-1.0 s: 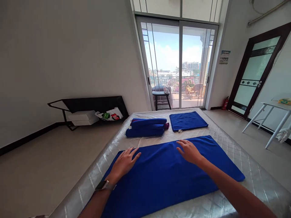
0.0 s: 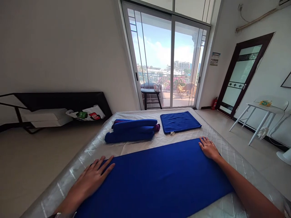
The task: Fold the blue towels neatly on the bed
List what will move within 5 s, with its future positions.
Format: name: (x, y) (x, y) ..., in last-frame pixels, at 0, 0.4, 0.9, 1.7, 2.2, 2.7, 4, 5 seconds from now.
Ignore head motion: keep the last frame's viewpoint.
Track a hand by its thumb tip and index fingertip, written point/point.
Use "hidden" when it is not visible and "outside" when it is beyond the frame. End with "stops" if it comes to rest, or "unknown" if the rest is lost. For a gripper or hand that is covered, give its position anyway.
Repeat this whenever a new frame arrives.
left hand: (106, 172)/(110, 161) (103, 167)/(104, 158) (116, 169)/(118, 158) (111, 169)/(111, 158) (109, 172)/(112, 160) (110, 170)/(111, 157) stops
right hand: (200, 143)/(199, 137) (196, 142)/(196, 135) (149, 161)/(151, 150) (192, 142)/(192, 134) (161, 156)/(164, 146) (197, 144)/(199, 140) (183, 146)/(185, 139) (191, 143)/(192, 136)

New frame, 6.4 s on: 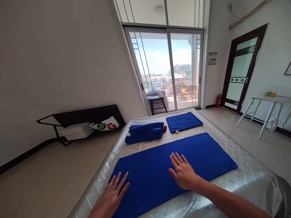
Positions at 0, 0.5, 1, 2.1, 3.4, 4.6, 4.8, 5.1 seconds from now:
right hand: (168, 168)/(169, 155) (176, 170)/(179, 157) (215, 154)/(214, 145) (200, 137)/(203, 132) stops

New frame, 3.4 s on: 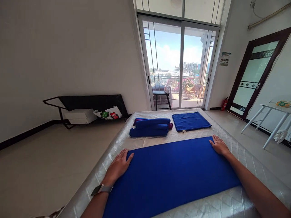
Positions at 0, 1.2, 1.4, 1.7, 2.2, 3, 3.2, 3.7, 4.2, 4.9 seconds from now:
right hand: (210, 139)/(212, 135) (210, 139)/(212, 135) (210, 139)/(212, 135) (209, 139)/(211, 134) (161, 154)/(163, 145) (209, 139)/(210, 135) (201, 139)/(201, 134) (184, 146)/(186, 139) (184, 147)/(184, 138) (211, 139)/(212, 135)

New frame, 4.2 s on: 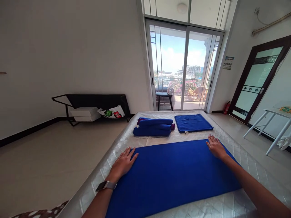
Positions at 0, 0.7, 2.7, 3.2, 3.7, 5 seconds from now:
blue towel: (176, 173) (176, 173) (176, 173) (176, 173) (182, 162) (178, 164)
left hand: (135, 155)/(135, 148) (135, 155)/(134, 148) (132, 158)/(135, 152) (131, 158)/(133, 151) (179, 153)/(177, 152) unknown
right hand: (186, 148)/(186, 139) (212, 141)/(213, 137) (225, 169)/(227, 158) (220, 144)/(219, 145) (217, 140)/(215, 138) (214, 136)/(217, 137)

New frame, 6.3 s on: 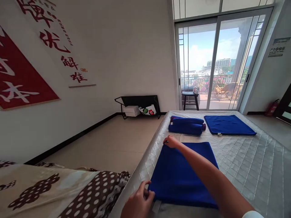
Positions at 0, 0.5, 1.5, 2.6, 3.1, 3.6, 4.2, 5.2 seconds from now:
blue towel: (186, 171) (185, 171) (206, 164) outside outside outside (218, 170) (218, 175)
left hand: (149, 188)/(151, 185) (151, 188)/(151, 191) (175, 172)/(172, 161) outside (251, 216)/(254, 217) outside (193, 195)/(195, 196) (185, 190)/(186, 189)
right hand: (163, 144)/(162, 144) (167, 140)/(165, 140) outside unknown

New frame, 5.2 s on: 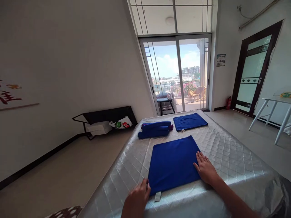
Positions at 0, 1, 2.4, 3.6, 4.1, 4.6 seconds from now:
left hand: (148, 183)/(150, 183) (157, 175)/(152, 166) (161, 149)/(156, 146) (185, 143)/(182, 139) (161, 148)/(156, 145) (160, 148)/(155, 144)
right hand: (193, 162)/(194, 153) (194, 163)/(196, 154) (189, 146)/(190, 140) (186, 142)/(187, 136) (186, 141)/(188, 136) (187, 144)/(189, 138)

